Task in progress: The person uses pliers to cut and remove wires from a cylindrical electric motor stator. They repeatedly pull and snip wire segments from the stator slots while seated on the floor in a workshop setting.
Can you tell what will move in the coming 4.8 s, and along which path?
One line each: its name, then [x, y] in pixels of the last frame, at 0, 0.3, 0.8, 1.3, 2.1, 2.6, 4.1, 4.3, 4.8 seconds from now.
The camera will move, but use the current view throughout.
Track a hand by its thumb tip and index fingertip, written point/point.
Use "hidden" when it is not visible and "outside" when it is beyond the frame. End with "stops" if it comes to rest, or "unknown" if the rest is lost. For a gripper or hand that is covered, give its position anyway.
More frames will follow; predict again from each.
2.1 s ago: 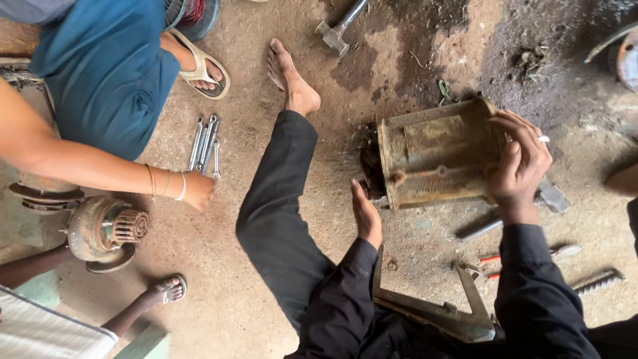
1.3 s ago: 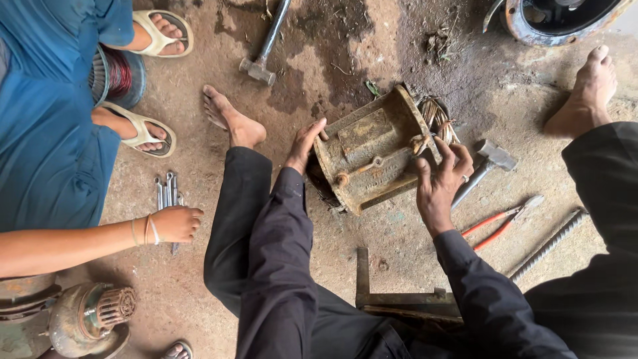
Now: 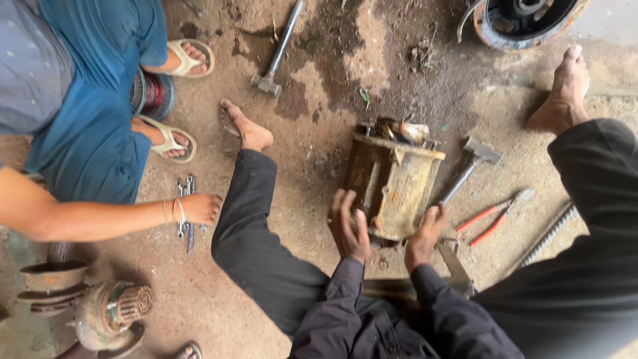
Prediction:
cylindrical motor stator housing: [391, 182] [394, 185] [396, 180] [407, 146] [410, 139] [417, 113] [332, 146] stops
left hand: [355, 211]/[347, 192] [376, 220]/[371, 197] [378, 220]/[381, 201] [391, 168]/[387, 152] [380, 136]/[390, 138] [384, 53]/[384, 66] [285, 196]/[285, 184] [289, 195]/[290, 185] [291, 180]/[288, 170]
right hand: [435, 212]/[441, 206] [408, 220]/[422, 198] [418, 220]/[421, 202] [443, 165]/[443, 153] [452, 142]/[442, 144] [459, 65]/[465, 75] [453, 204]/[460, 208] [471, 231]/[488, 240] [526, 249]/[544, 260]

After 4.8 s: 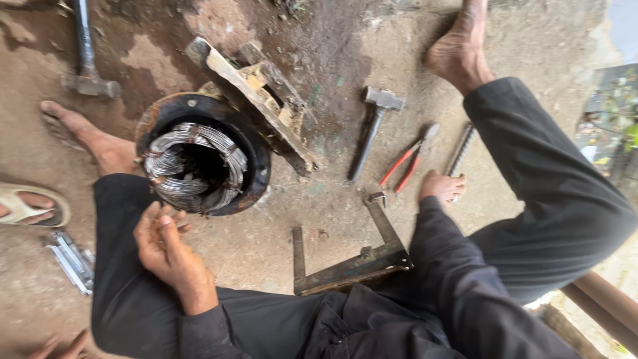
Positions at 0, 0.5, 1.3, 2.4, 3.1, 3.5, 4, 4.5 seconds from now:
orange-handled cutting pliers: [412, 154] [412, 154] [412, 154] [393, 161] [278, 236] [260, 241] [231, 342] outside
left hand: [167, 216]/[158, 203] [178, 207]/[169, 196] [185, 206]/[174, 195] [214, 216]/[208, 207] [291, 203]/[303, 193] [274, 209]/[288, 196] [266, 285]/[274, 249] outside/[333, 342]
right hand: [438, 168]/[455, 172] [409, 152]/[413, 151] [418, 155]/[439, 156] [392, 148]/[390, 144] [299, 205]/[295, 192] [280, 206]/[277, 194] [283, 272]/[275, 247] outside/[308, 326]

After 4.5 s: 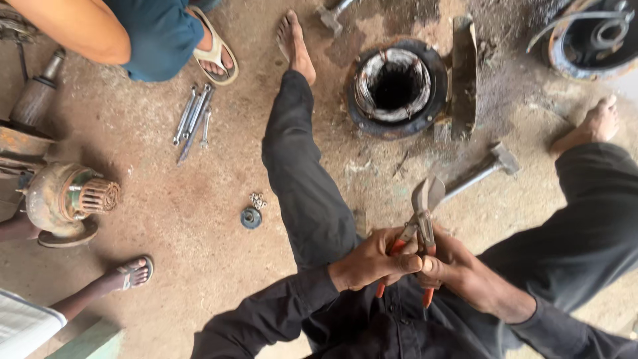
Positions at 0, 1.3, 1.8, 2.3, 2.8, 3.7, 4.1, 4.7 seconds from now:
orange-handled cutting pliers: [420, 227] [498, 187] [426, 160] [410, 167] [409, 156] [386, 147] [405, 140] [404, 142]
left hand: [417, 262]/[428, 252] [423, 227]/[401, 198] [397, 200]/[403, 208] [392, 200]/[404, 214] [382, 188]/[392, 211] [362, 181]/[382, 202] [380, 180]/[399, 197] [380, 177]/[405, 187]
right hand: [421, 257]/[403, 236] [477, 197]/[452, 202] [454, 177]/[413, 180] [423, 194]/[409, 193] [425, 185]/[417, 176] [392, 195]/[402, 187] [414, 167]/[425, 157] [411, 163]/[428, 160]

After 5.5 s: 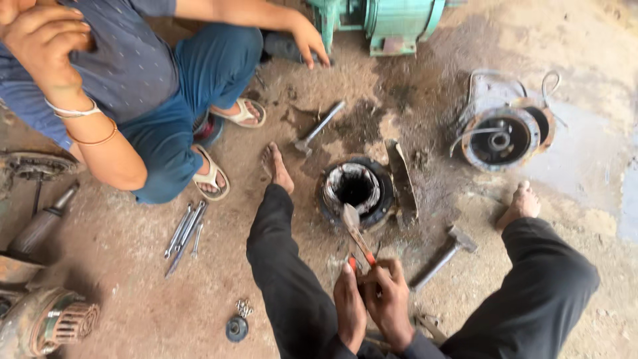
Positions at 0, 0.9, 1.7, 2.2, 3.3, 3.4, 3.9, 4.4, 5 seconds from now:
orange-handled cutting pliers: [358, 242] [375, 254] [364, 160] [313, 149] outside outside [359, 159] [349, 195] [361, 248]
left hand: [343, 263]/[360, 272] [348, 267]/[362, 287] [348, 190]/[362, 205] [292, 169]/[305, 189] [325, 210]/[336, 210] [324, 207]/[336, 209] [336, 202]/[350, 201] [350, 226]/[356, 218] [371, 270]/[376, 267]
right hand: [365, 275]/[371, 274] [377, 273]/[373, 272] [384, 188]/[373, 203] outside [352, 16]/[349, 23] outside/[350, 3] [383, 179]/[367, 180] [380, 237]/[371, 242] [373, 278]/[368, 274]

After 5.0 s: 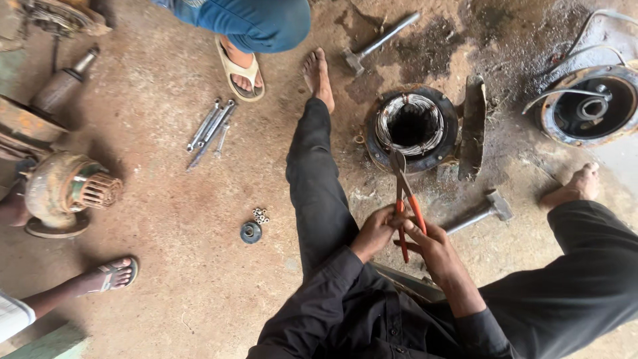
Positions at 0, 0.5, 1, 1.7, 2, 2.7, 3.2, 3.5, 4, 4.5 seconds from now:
orange-handled cutting pliers: [403, 191] [422, 183] [421, 175] [426, 171] [424, 172] [442, 185] [435, 183] [426, 170] [411, 158] [399, 148]
left hand: [407, 215]/[411, 213] [406, 204]/[403, 199] [407, 192]/[406, 192] [417, 189]/[419, 190] [413, 189]/[416, 195] [433, 217]/[433, 216] [385, 163]/[379, 157] [389, 154]/[385, 149] [389, 153]/[385, 152] [392, 159]/[390, 157]
right hand: [411, 224]/[402, 219] [425, 212]/[418, 210] [421, 188]/[425, 191] [431, 181]/[438, 181] [409, 199]/[436, 178] [435, 235]/[438, 223] [464, 221]/[452, 209] [459, 202]/[456, 195] [455, 190]/[452, 189] [444, 177]/[448, 175]

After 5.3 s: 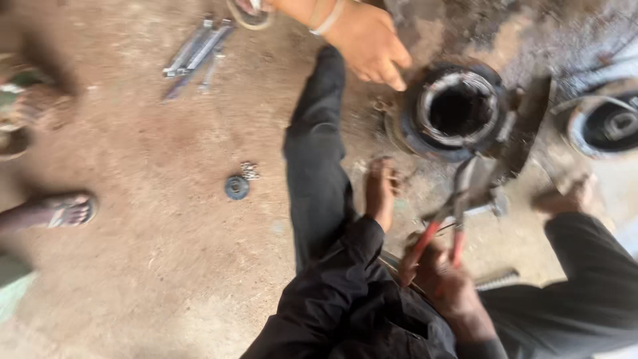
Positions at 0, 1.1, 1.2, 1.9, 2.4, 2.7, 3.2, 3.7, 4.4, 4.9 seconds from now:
orange-handled cutting pliers: [451, 207] [155, 88] [142, 74] outside stops
red-handled snips with dark blades: hidden hidden hidden outside outside outside [404, 124] [468, 225] [452, 199] [458, 193]
left hand: [392, 166]/[400, 166] outside [334, 0]/outside [339, 47]/[345, 46] outside [356, 14]/[361, 19] [391, 172]/[378, 162] [434, 259]/[438, 249] [419, 215]/[421, 229] [418, 206]/[421, 201]
right hand: [436, 248]/[413, 239] outside outside [475, 214]/[466, 206] [454, 217]/[447, 209] [458, 120]/[454, 101] [385, 139]/[389, 120] [455, 237]/[442, 223] [451, 232]/[444, 219] [457, 223]/[443, 209]

